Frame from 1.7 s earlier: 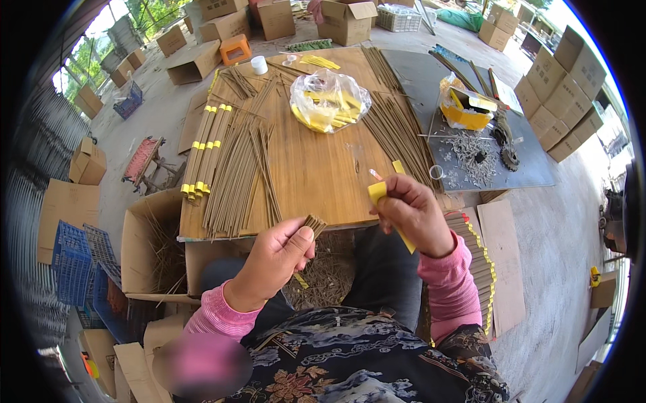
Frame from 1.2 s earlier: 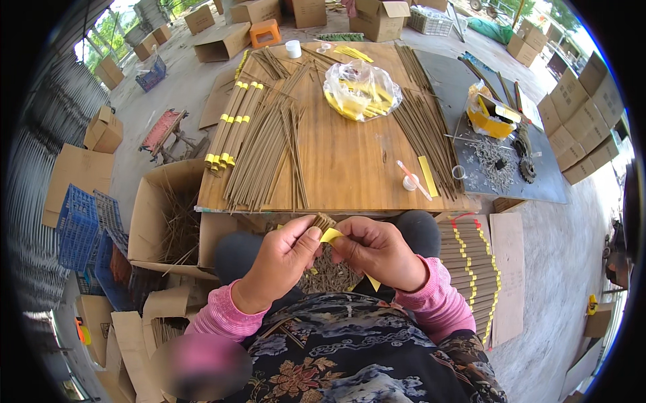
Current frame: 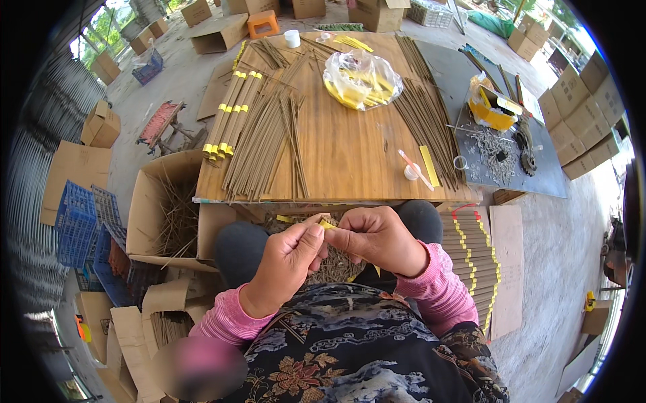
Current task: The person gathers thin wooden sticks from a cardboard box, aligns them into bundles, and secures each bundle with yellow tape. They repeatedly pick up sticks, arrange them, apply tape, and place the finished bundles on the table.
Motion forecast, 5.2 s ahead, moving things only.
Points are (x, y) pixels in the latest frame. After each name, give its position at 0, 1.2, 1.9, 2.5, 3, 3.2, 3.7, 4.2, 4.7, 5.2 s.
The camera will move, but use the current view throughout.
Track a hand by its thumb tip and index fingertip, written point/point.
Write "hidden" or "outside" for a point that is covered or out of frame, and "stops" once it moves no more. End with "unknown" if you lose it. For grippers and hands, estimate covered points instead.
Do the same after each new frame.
stick bundle with yellow bands: (325, 228) (345, 257) (351, 274) (338, 288) (336, 240) (348, 234) (339, 265) (356, 248) (349, 242) (328, 219)
yellow paper strip: (328, 227) (332, 232) (347, 252) (358, 286) (349, 241) (352, 230) (352, 251) (357, 254) (360, 231) (332, 186)
left hand: (318, 229)/(329, 219) (343, 252)/(325, 202) (359, 262)/(345, 215) (349, 254)/(370, 238) (340, 238)/(328, 194) (350, 240)/(339, 206) (340, 241)/(356, 234) (350, 259)/(366, 236) (350, 226)/(364, 219) (320, 185)/(331, 175)
right hand: (330, 235)/(342, 247) (354, 262)/(346, 255) (365, 272)/(355, 259) (368, 287)/(358, 283) (392, 275)/(376, 213) (349, 256)/(363, 227) (362, 261)/(373, 243) (361, 271)/(369, 218) (385, 240)/(384, 179) (418, 179)/(425, 182)

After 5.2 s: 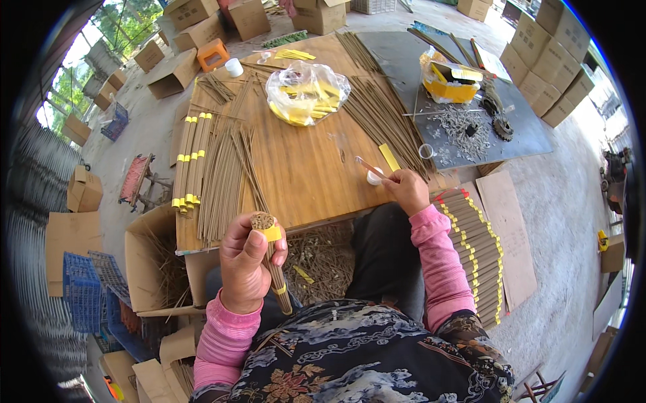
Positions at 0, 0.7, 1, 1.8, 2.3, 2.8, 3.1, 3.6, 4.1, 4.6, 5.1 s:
stick bundle with yellow bands: (274, 266) (262, 280) (261, 285) (257, 292) (261, 291) (266, 269) (274, 267) (281, 300) (278, 301) (261, 293) (252, 250)
yellow paper strip: (270, 233) (244, 231) (236, 233) (234, 254) (240, 246) (248, 232) (274, 232) (281, 276) (279, 278) (249, 257) (216, 237)
small glue spatula: (376, 170) (290, 241) (269, 239) (268, 251) (271, 272) (379, 173) (378, 177) stops
left hand: (256, 237)/(268, 221) (222, 236)/(242, 219) (219, 239)/(229, 220) (217, 251)/(241, 230) (219, 246)/(239, 228) (234, 238)/(250, 223) (266, 237)/(272, 220) (266, 282)/(290, 250) (258, 282)/(294, 252) (221, 259)/(265, 237) (229, 234)/(237, 225)
right hand: (385, 181)/(394, 182) (309, 264)/(294, 251) (293, 261)/(276, 239) (298, 260)/(281, 254) (302, 271)/(283, 270) (389, 182)/(387, 175) (371, 190)/(378, 172) (284, 300)/(263, 257) (294, 289)/(262, 255) (287, 267)/(254, 212) (259, 270)/(256, 248)

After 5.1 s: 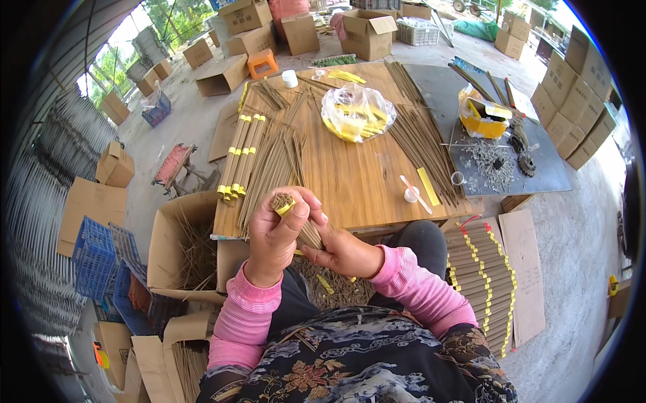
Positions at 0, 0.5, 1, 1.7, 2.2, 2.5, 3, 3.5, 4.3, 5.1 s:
stick bundle with yellow bands: (307, 232) (307, 227) (308, 226) (309, 223) (305, 217) (290, 226) (295, 230) (389, 158) (516, 268) (477, 323)
yellow paper strip: (286, 209) (292, 216) (303, 222) (305, 221) (289, 202) hidden hidden hidden (563, 248) (506, 312)
left hand: (300, 206)/(305, 202) (313, 197)/(314, 205) (326, 203)/(322, 215) (322, 201)/(321, 209) (312, 188)/(308, 188) (244, 160)/(250, 179) (237, 147)/(245, 171) (344, 246)/(361, 237) (367, 255)/(362, 238) (332, 258)/(325, 249)
right hand: (304, 255)/(304, 236) (304, 245)/(303, 215) (303, 243)/(304, 215) (301, 240)/(304, 214) (301, 232)/(304, 215) (325, 254)/(322, 211) (318, 272)/(325, 269) (371, 189)/(372, 209) (498, 271)/(499, 269) (468, 318)/(470, 322)

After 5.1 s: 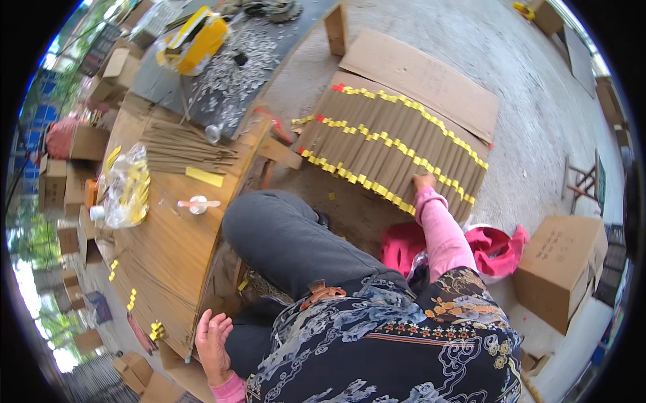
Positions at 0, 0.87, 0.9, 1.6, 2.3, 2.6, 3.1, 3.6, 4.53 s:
bunch of loose thin sticks: hidden hidden hidden hidden (319, 401) outside outside outside outside
left hand: (211, 321)/(210, 310) outside outside (325, 402)/outside (325, 401)/(322, 401) outside outside outside outside
right hand: (414, 175)/(422, 175) (242, 187)/(251, 191) (234, 195)/(244, 198) (184, 257)/(192, 255) (190, 259)/(199, 258) (190, 261)/(199, 259) (193, 258)/(202, 257) (198, 256)/(206, 255) (197, 277)/(202, 276)

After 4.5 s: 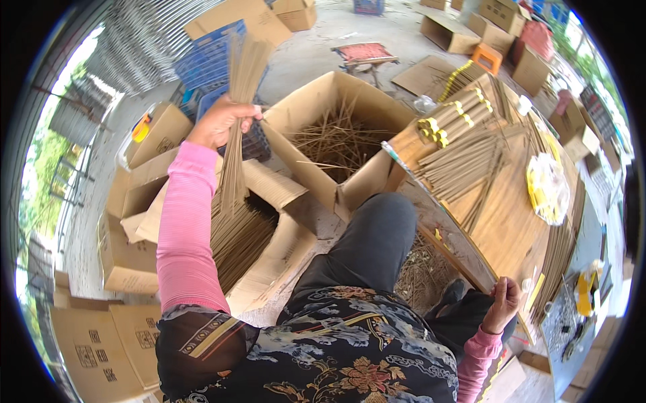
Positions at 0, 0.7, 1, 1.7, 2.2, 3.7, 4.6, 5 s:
bunch of loose thin sticks: (237, 123) (277, 107) (326, 84) (541, 167) (543, 203) (538, 213) (540, 228) (537, 229)
left hand: (256, 108)/(255, 95) (298, 93)/(298, 87) (348, 59)/(345, 60) (572, 175)/(570, 166) (568, 221)/(574, 200) (573, 176)/(567, 176) (560, 197)/(569, 184) (551, 206)/(560, 193)
right hand: (504, 280)/(501, 282) (495, 270)/(492, 272) (483, 249)/(483, 246) (494, 229)/(496, 223) (509, 218)/(515, 202) (504, 251)/(506, 235) (516, 265)/(506, 252) (518, 262)/(506, 247)

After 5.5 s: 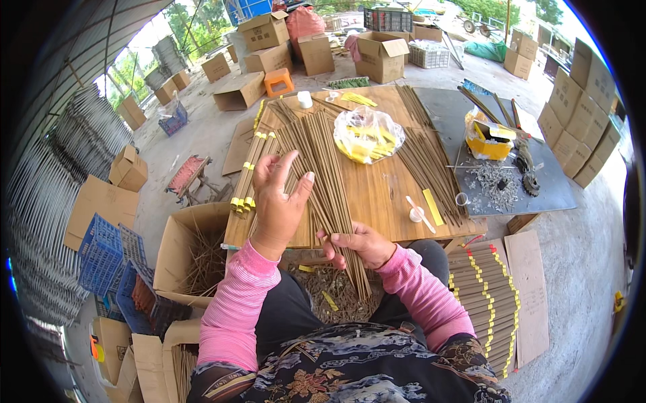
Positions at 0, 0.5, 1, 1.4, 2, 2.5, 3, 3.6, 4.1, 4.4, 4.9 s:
bunch of loose thin sticks: (330, 199) (326, 200) (326, 198) (296, 215) (306, 197) (332, 169) (334, 171) (332, 166) (329, 170) (329, 168) (321, 166)
single thin stick: hidden (312, 204) (156, 192) hidden hidden hidden hidden hidden hidden hidden hidden
left hand: (307, 176)/(288, 147) (299, 173)/(290, 172) (154, 174)/(148, 173) (282, 176)/(297, 167) (297, 150)/(302, 150) (348, 158)/(347, 151) (348, 161)/(350, 147) (347, 151)/(345, 146) (343, 150)/(345, 147) (340, 149)/(343, 145) (336, 150)/(333, 153)
right hand: (336, 236)/(320, 235) (331, 239)/(320, 237) (332, 233)/(321, 231) (307, 247)/(296, 249) (331, 242)/(318, 234) (341, 206)/(334, 193) (348, 200)/(338, 190) (347, 203)/(337, 175) (350, 198)/(341, 189) (353, 195)/(344, 187) (335, 211)/(336, 184)

